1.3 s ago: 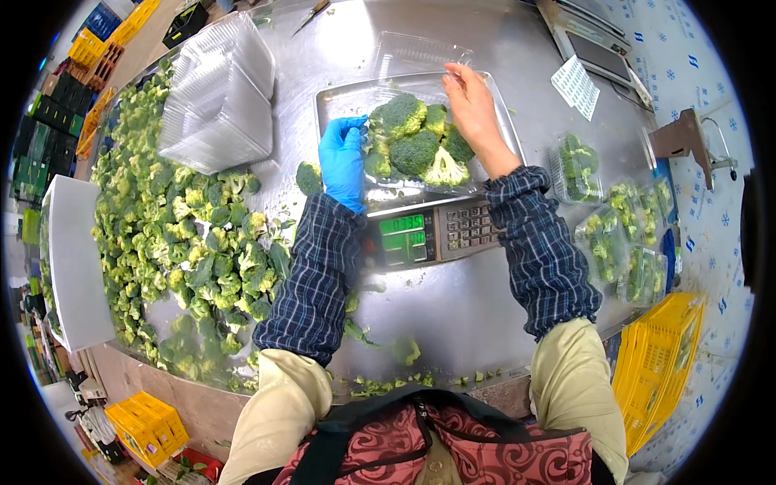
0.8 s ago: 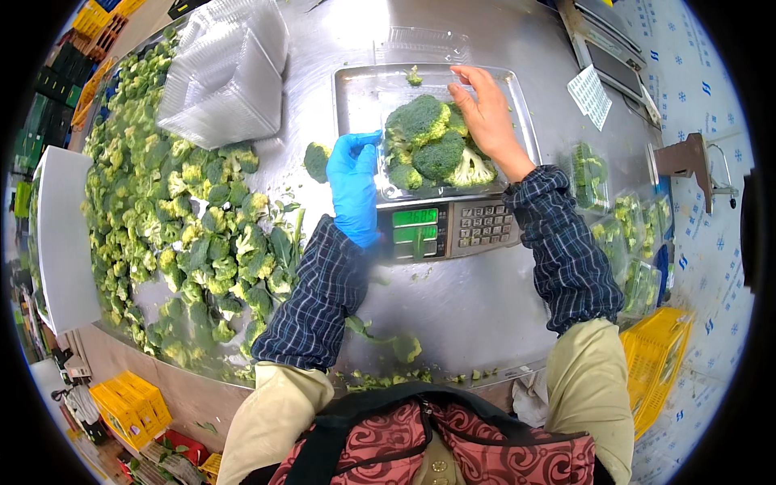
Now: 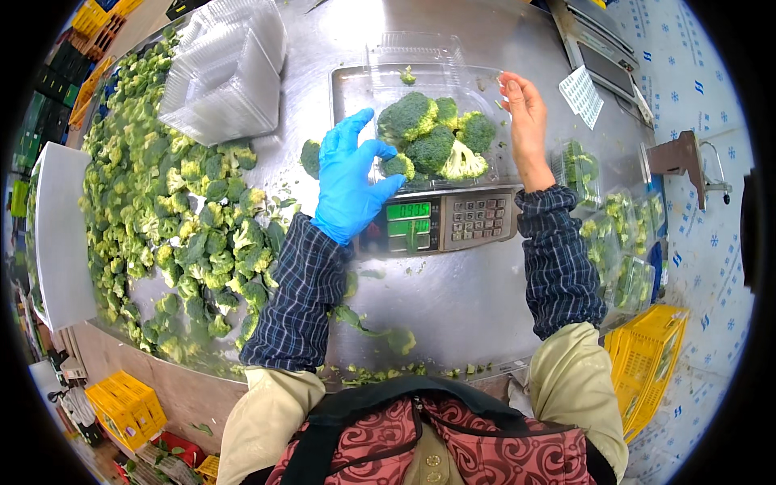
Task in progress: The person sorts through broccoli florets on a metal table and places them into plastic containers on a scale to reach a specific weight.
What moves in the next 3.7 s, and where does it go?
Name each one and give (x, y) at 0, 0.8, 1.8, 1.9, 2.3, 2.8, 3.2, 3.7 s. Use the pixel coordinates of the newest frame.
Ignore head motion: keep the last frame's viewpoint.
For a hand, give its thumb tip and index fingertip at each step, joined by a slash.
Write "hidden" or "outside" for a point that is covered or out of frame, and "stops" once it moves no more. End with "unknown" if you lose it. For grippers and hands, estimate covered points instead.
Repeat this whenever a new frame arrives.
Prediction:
clear plastic clamshell container of broccoli: (433, 137) (433, 137) (417, 135) (417, 134) (411, 132) (415, 138) (407, 138) (469, 179)
left hand: (396, 179)/(388, 155) (362, 127)/(337, 96) (366, 86)/(338, 62) (366, 82)/(336, 60) (366, 71)/(348, 36) (346, 154)/(343, 119) (337, 160)/(337, 153) (396, 195)/(393, 181)
right hand: (510, 82)/(504, 75) (502, 97)/(492, 71) (461, 132)/(459, 117) (462, 131)/(460, 115) (457, 128)/(464, 122) (462, 151)/(462, 134) (452, 168)/(454, 165) (497, 221)/(500, 219)

